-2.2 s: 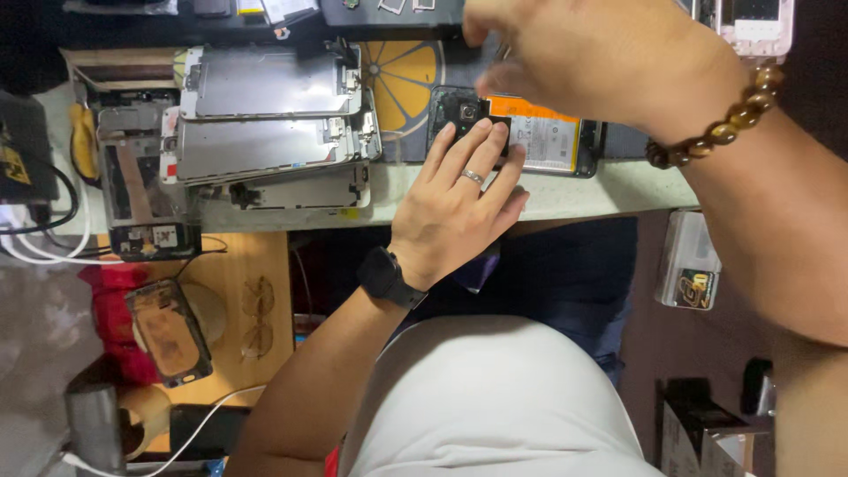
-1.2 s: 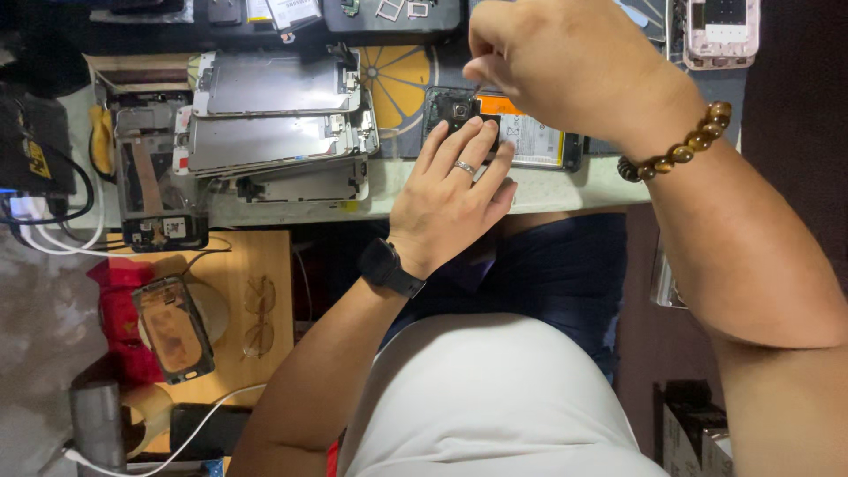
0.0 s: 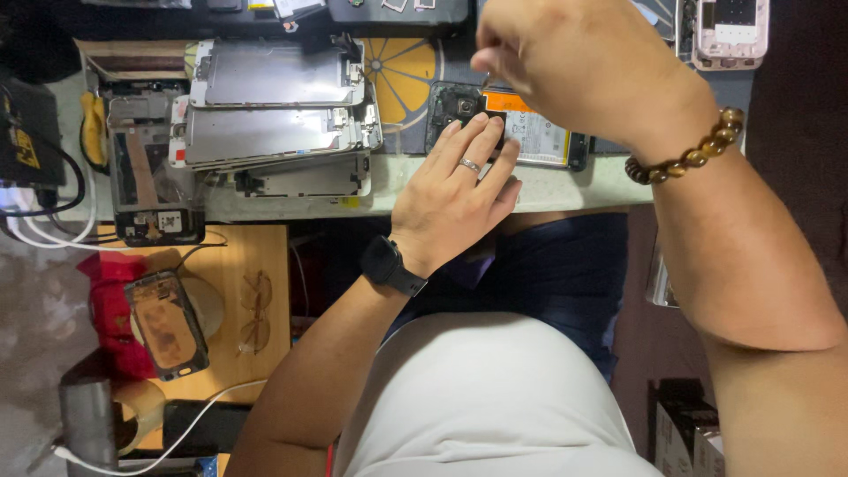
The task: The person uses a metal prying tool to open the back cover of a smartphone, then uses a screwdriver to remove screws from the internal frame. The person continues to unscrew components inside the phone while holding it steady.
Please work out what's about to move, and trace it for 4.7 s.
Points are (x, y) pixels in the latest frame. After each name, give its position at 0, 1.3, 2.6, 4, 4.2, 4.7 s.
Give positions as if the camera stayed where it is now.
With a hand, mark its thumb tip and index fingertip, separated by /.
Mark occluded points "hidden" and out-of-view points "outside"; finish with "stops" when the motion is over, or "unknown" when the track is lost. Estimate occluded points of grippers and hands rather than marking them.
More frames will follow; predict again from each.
silver precision screwdriver with red cap: (492, 69) (537, 67) (535, 113) (489, 105) stops
left hand: (514, 179)/(511, 140) (502, 164)/(494, 135) (473, 172)/(474, 150) stops
right hand: (482, 70)/(496, 56) (526, 75)/(535, 67) (536, 112)/(547, 109) (482, 105)/(485, 82) (483, 106)/(493, 86) (494, 105)/(499, 85)

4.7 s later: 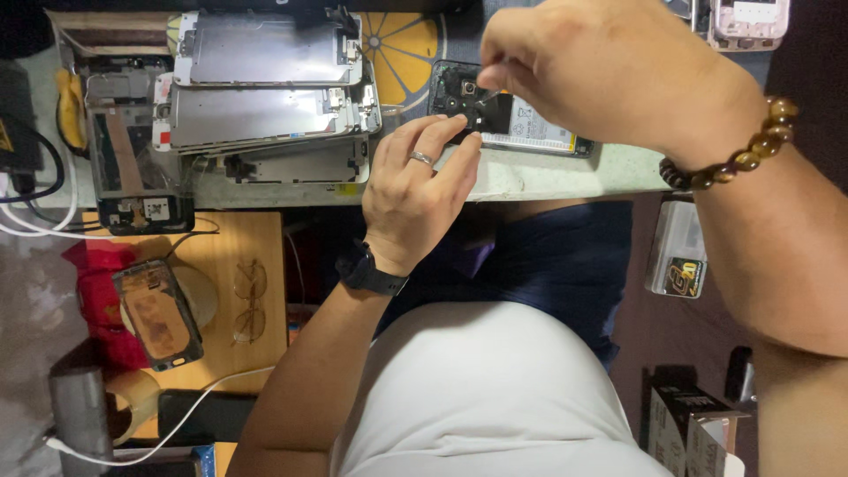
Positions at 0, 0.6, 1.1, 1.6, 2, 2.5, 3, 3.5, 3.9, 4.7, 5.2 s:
silver precision screwdriver with red cap: (496, 87) (501, 80) (515, 80) (550, 98) (546, 111) (542, 116) (550, 107) (545, 100) (568, 113) (563, 117) (556, 119)
left hand: (469, 154)/(474, 136) (471, 155)/(475, 136) (473, 154)/(475, 128) (476, 153)/(474, 124) (451, 112)/(453, 88) (451, 113)/(455, 88) (450, 110)/(466, 74) (456, 99)/(462, 83) (500, 76)/(504, 65) (489, 67)/(508, 75) (474, 74)/(482, 63)
right hand: (494, 88)/(501, 67) (497, 89)/(503, 75) (497, 97)/(506, 71) (546, 102)/(555, 102) (546, 119)/(554, 113) (544, 124)/(554, 117) (552, 110)/(561, 109) (549, 109)/(558, 104) (569, 118)/(585, 107) (574, 115)/(566, 111) (554, 125)/(562, 112)

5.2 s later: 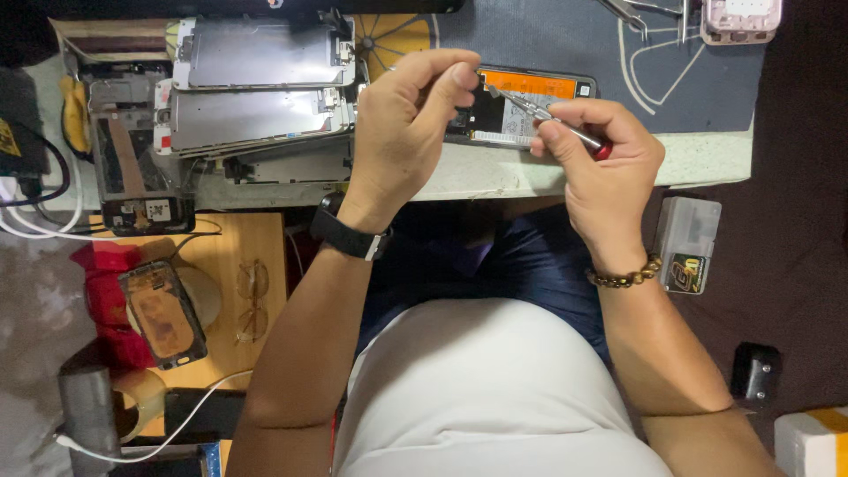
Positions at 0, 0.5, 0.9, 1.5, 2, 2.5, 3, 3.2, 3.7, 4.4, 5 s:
silver precision screwdriver with red cap: (549, 119) (514, 131) (512, 126) (504, 106) (456, 79) (456, 75) (458, 72) (464, 71) (463, 73) (537, 82) (534, 93)
left hand: (465, 75)/(474, 64) (454, 126)/(448, 108) (455, 126)/(448, 120) (453, 126)/(444, 125) (450, 125)/(441, 125) (453, 129)/(444, 122) (452, 131)/(445, 124) (452, 130)/(445, 124) (453, 130)/(445, 124) (450, 127)/(443, 115) (451, 129)/(441, 133)
right hand: (546, 125)/(555, 112) (518, 141)/(525, 132) (512, 138)/(520, 129) (518, 119)/(511, 110) (464, 85)/(477, 70) (462, 86)/(467, 64) (452, 84)/(461, 55) (457, 80)/(468, 60) (468, 89)/(475, 67) (530, 91)/(534, 80) (529, 92)/(534, 83)

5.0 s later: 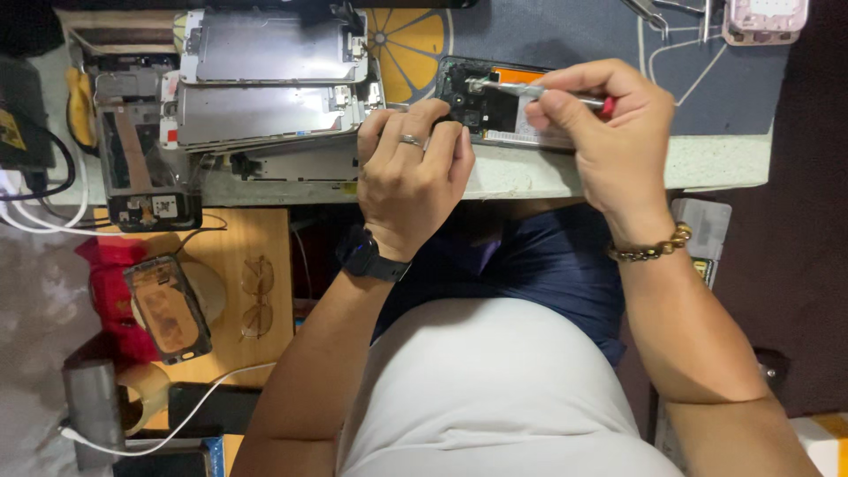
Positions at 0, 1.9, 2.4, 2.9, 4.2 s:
silver precision screwdriver with red cap: (546, 94) hidden hidden (450, 47) (515, 43)

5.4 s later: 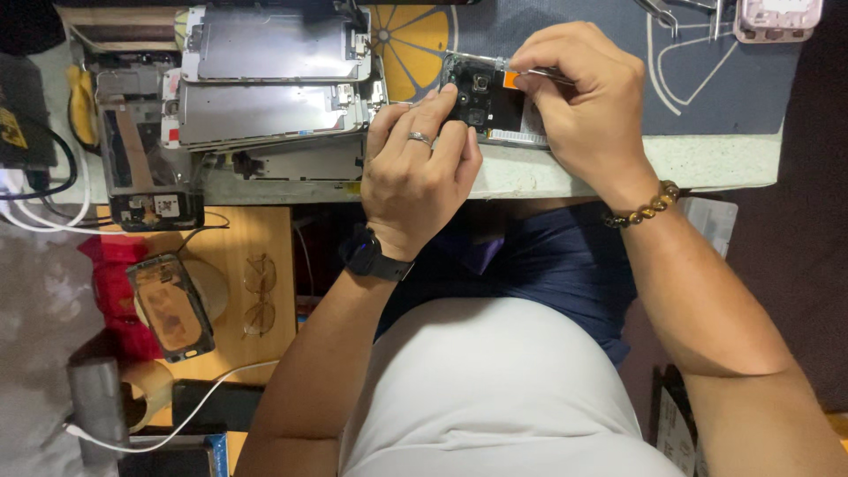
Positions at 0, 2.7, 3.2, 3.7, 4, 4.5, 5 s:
silver precision screwdriver with red cap: (517, 66) hidden (463, 37) (489, 51) (521, 58) (556, 91) (566, 101)
left hand: (468, 129)/(455, 135) (465, 130)/(456, 131) (465, 132)/(456, 132) (468, 132)/(456, 132) (468, 131)/(456, 132) (466, 121)/(460, 103) (489, 108)/(491, 89)

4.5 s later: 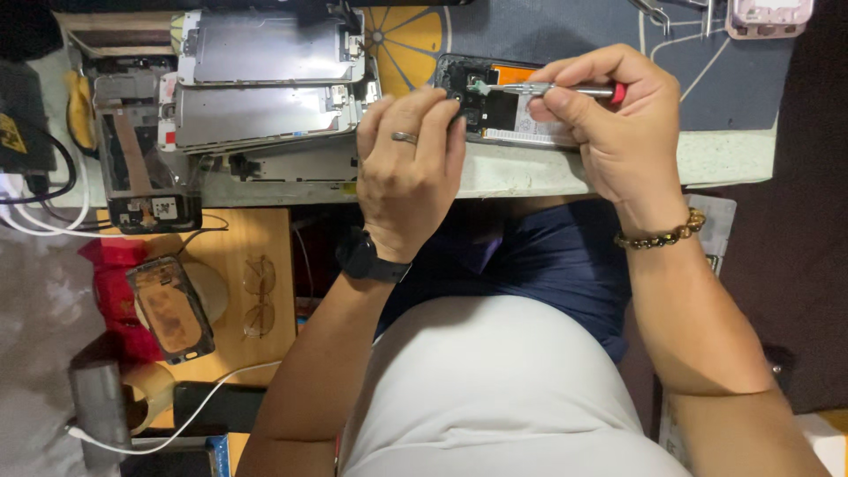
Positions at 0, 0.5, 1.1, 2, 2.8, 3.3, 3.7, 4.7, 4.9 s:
silver precision screwdriver with red cap: (551, 90) (560, 99) (530, 113) hidden (431, 103) (432, 117) (440, 117) (542, 127) (543, 131)
left hand: (460, 121)/(454, 104) (483, 108)/(485, 89) (444, 165)/(447, 151) (538, 206)/(515, 146) (539, 194)/(520, 141) (517, 187)/(517, 150) (515, 187)/(519, 142) (452, 133)/(456, 124) (456, 126)/(462, 120)
right hand: (553, 91)/(566, 78) (571, 98)/(579, 86) (522, 118)/(532, 109) (435, 128)/(448, 108) (430, 121)/(427, 94) (436, 133)/(433, 109) (445, 124)/(439, 102) (542, 132)/(561, 120) (539, 139)/(560, 128)

